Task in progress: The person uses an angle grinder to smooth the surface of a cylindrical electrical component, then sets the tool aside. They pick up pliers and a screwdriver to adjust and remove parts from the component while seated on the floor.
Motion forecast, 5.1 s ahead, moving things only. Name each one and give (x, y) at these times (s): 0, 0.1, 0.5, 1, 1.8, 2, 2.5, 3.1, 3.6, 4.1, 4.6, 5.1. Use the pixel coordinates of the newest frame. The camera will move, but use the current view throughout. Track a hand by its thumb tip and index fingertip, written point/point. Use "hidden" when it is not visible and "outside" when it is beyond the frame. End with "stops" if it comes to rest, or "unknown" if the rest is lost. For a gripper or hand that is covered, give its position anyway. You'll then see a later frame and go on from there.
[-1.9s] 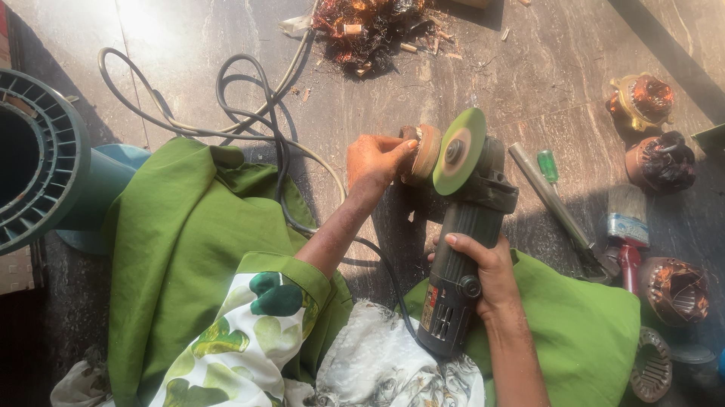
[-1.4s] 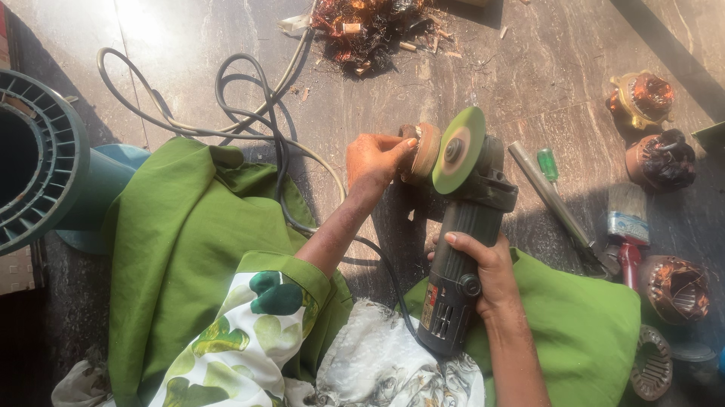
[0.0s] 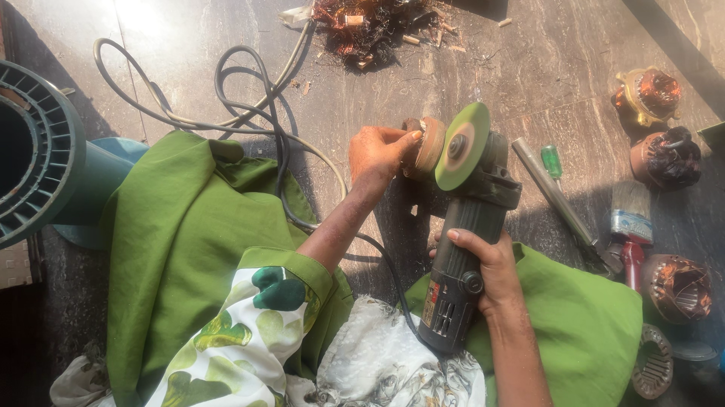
cylindrical motor stator with copper windings: (424, 148) (425, 147) (424, 147) (424, 146) (424, 146) (424, 145) (422, 147) (425, 163) (421, 157) stops

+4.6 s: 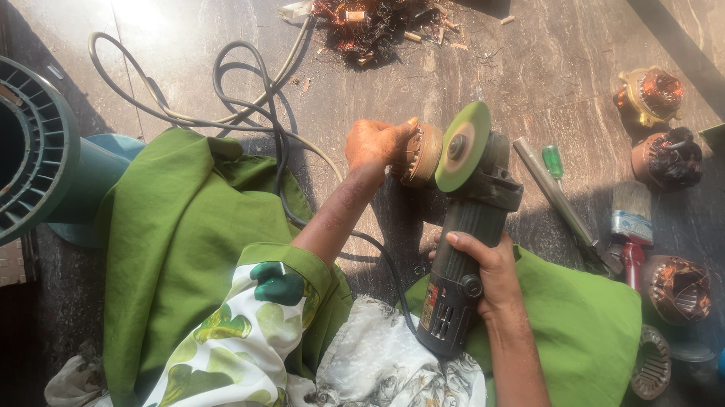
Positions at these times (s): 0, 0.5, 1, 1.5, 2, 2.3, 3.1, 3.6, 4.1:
left hand: (415, 124)/(404, 137) (415, 122)/(403, 135) (414, 121)/(403, 134) (414, 118)/(402, 132) (415, 116)/(404, 130) (415, 115)/(406, 130) (410, 110)/(401, 126) (411, 108)/(399, 122) (412, 104)/(404, 117)

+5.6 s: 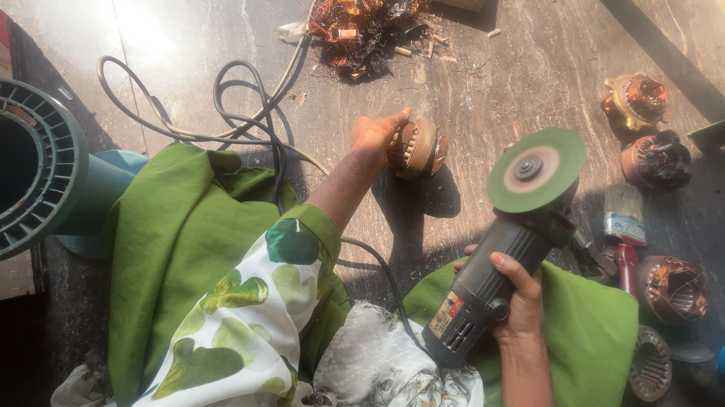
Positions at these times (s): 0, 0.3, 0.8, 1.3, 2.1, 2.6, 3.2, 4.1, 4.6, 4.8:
black angle grinder with green disc: (507, 246) (505, 246) (494, 242) (465, 240) stops
cylindrical motor stator with copper windings: (418, 149) (418, 149) (412, 166) (408, 170) (411, 169) stops
left hand: (411, 108)/(404, 122) (405, 148)/(396, 143) (400, 155)/(397, 165) (403, 151)/(402, 164) (405, 151)/(404, 163) (406, 151)/(401, 162) (407, 147)/(400, 158) stops
right hand: (498, 257)/(483, 242) (495, 256)/(481, 241) (483, 255)/(470, 238) (448, 250)/(446, 232) (450, 249)/(449, 232) stops

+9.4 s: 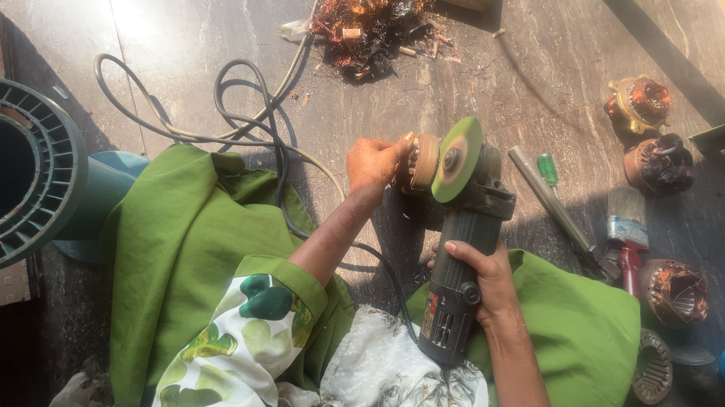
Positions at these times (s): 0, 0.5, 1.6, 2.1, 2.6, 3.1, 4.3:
black angle grinder with green disc: (468, 239) (467, 238) (467, 240) (470, 242) (496, 250) (479, 247) (465, 240)
cylindrical motor stator with copper windings: (419, 163) (420, 163) (419, 163) (420, 162) (412, 161) (404, 173) (408, 167)
left hand: (411, 138)/(406, 151) (412, 137)/(405, 151) (410, 137)/(402, 150) (410, 136)/(406, 153) (393, 132)/(394, 148) (400, 147)/(394, 157) (403, 149)/(398, 153)
right hand: (451, 246)/(450, 231) (452, 245)/(450, 232) (451, 247)/(448, 233) (455, 250)/(453, 234) (486, 262)/(474, 242) (467, 260)/(459, 243) (450, 249)/(444, 233)

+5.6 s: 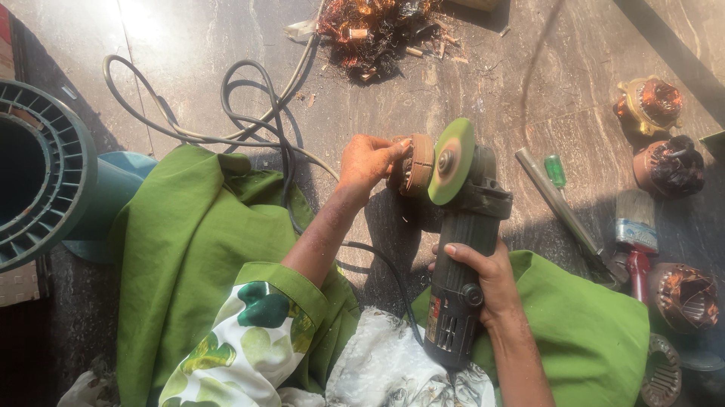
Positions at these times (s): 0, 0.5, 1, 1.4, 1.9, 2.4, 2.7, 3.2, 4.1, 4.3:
left hand: (408, 144)/(403, 151) (399, 172)/(391, 165) (398, 156)/(393, 158) (399, 141)/(399, 149) (405, 150)/(402, 153) (404, 142)/(400, 151) (404, 142)/(402, 152) (407, 165)/(406, 163) (411, 166)/(407, 157) (412, 164)/(408, 154)
right hand: (452, 249)/(451, 232) (452, 248)/(452, 232) (452, 249)/(450, 233) (451, 249)/(448, 234) (450, 248)/(451, 231) (450, 248)/(452, 230) (450, 248)/(451, 231) (450, 247)/(451, 232) (468, 250)/(464, 230) (461, 251)/(457, 232)

